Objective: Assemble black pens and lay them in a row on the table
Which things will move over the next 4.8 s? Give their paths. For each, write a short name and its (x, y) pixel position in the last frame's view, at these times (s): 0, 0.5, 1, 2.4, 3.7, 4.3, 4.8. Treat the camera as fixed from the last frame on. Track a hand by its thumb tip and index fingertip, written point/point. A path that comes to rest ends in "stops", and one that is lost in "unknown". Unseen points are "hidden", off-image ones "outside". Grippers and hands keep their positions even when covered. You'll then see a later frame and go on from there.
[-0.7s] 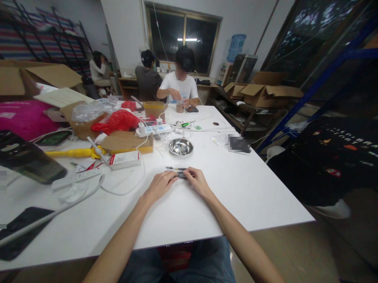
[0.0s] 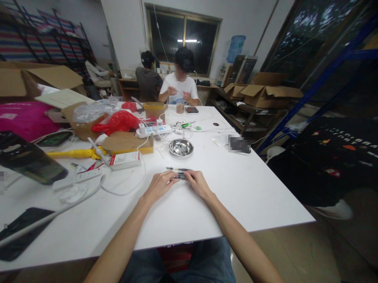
left hand: (178, 179)/(179, 177) (178, 179)/(179, 180) (172, 178)/(173, 175) (164, 166)/(163, 162) (167, 174)/(172, 171) (178, 183)/(181, 172) (175, 182)/(180, 174)
right hand: (184, 172)/(186, 182) (185, 172)/(186, 183) (183, 182)/(188, 183) (181, 181)/(179, 169) (181, 181)/(179, 166) (181, 184)/(180, 168) (182, 181)/(180, 169)

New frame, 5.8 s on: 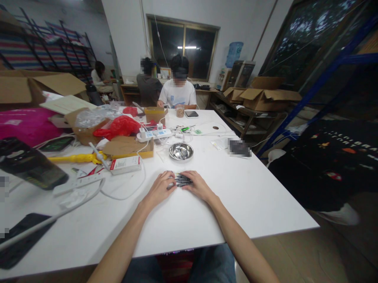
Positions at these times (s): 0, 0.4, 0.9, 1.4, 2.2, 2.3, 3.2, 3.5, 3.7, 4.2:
left hand: (176, 186)/(176, 186) (176, 183)/(176, 184) (175, 180)/(175, 181) (175, 178)/(175, 179) (172, 181)/(173, 186) (172, 181)/(171, 185) (169, 178)/(170, 182) (170, 180)/(171, 182) (175, 182)/(175, 179) (164, 180)/(167, 183)
right hand: (181, 189)/(179, 174) (181, 188)/(180, 171) (181, 185)/(180, 172) (186, 175)/(186, 183) (181, 180)/(179, 183) (179, 182)/(178, 183) (176, 179)/(174, 180) (179, 181)/(175, 179) (178, 181)/(174, 179) (184, 175)/(183, 177)

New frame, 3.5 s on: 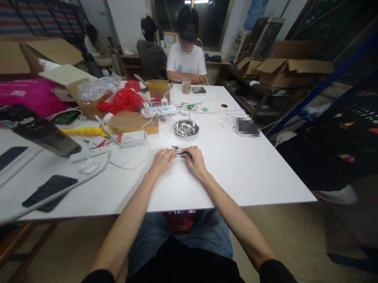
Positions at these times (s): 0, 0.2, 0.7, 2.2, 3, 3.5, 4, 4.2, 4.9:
clear pen barrel with black clip: (175, 154) (176, 155) (172, 154) (173, 155) (171, 156) (175, 156) (176, 162) (176, 161) (173, 155)
black pen grip section: hidden hidden (187, 156) hidden hidden hidden (187, 168) stops
thin black ink refill: hidden hidden hidden (178, 155) (177, 156) (181, 156) (182, 161) (182, 159) (197, 171)
left hand: (175, 153)/(176, 155) (179, 155)/(180, 153) (169, 153)/(172, 156) (169, 156)/(172, 159) (169, 156)/(171, 160) (173, 157)/(175, 161) (175, 162)/(177, 167) (177, 162)/(178, 166) (174, 162)/(175, 162)
right hand: (184, 154)/(180, 153) (183, 154)/(179, 153) (188, 149)/(187, 151) (180, 166)/(179, 169) (183, 164)/(181, 165) (187, 175)/(182, 178) (184, 171)/(185, 173) (187, 159)/(187, 159) (193, 158)/(196, 166)

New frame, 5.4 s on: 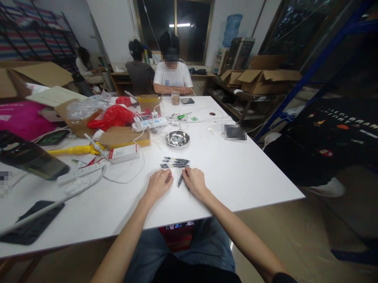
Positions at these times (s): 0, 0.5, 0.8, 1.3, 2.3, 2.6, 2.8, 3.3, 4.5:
clear pen barrel with black clip: (166, 179) (167, 193) (169, 194) (167, 195) (168, 194) (169, 192) (169, 190) (165, 184) (165, 184)
thin black ink refill: (188, 184) (186, 187) (188, 188) (188, 184) (177, 184) stops
left hand: (171, 176)/(170, 178) (170, 174)/(171, 176) (170, 174)/(171, 175) (171, 176)/(172, 177) (171, 175)/(172, 176) (171, 173)/(172, 175) (170, 173)/(171, 175) (170, 168)/(170, 171) (169, 177)/(169, 178)
right hand: (184, 170)/(186, 174) (186, 170)/(186, 169) (187, 177)/(189, 177) (185, 176)/(185, 178) (181, 175)/(179, 170) (181, 172)/(180, 169) (184, 172)/(181, 169) (184, 164)/(180, 164) (171, 199)/(172, 169)

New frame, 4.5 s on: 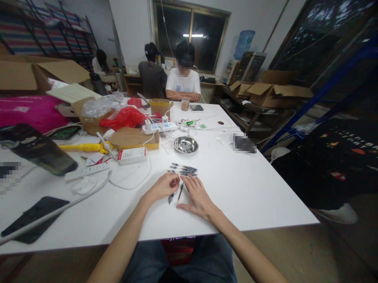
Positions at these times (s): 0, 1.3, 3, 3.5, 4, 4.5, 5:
left hand: (176, 185)/(177, 186) (174, 178)/(176, 180) (174, 174)/(175, 174) (174, 171)/(174, 171) (178, 172)/(180, 169) (169, 175)/(175, 177) (169, 176)/(173, 179)
right hand: (177, 208)/(181, 177) (202, 180)/(197, 180) unknown

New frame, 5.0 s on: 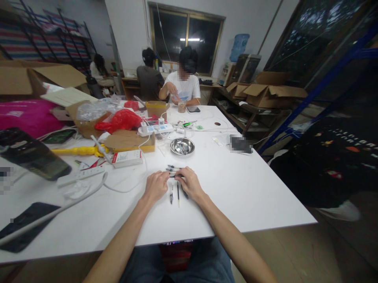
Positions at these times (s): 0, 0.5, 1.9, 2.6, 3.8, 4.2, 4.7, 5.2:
black and clear pen: (173, 175) (172, 175) (167, 174) (163, 172) (169, 173) stops
black pen grip section: hidden hidden (182, 173) hidden (197, 188) (190, 187) (188, 189) (186, 191)
left hand: (165, 178)/(169, 181) (166, 177)/(167, 180) (161, 175)/(164, 179) (156, 175)/(161, 177) (166, 175)/(167, 179) stops
right hand: (176, 176)/(175, 178) (176, 176)/(174, 173) (183, 174)/(181, 177) (178, 185)/(173, 189) (197, 179)/(200, 180) (193, 185)/(195, 186) (191, 184)/(188, 180) (181, 166)/(181, 163)

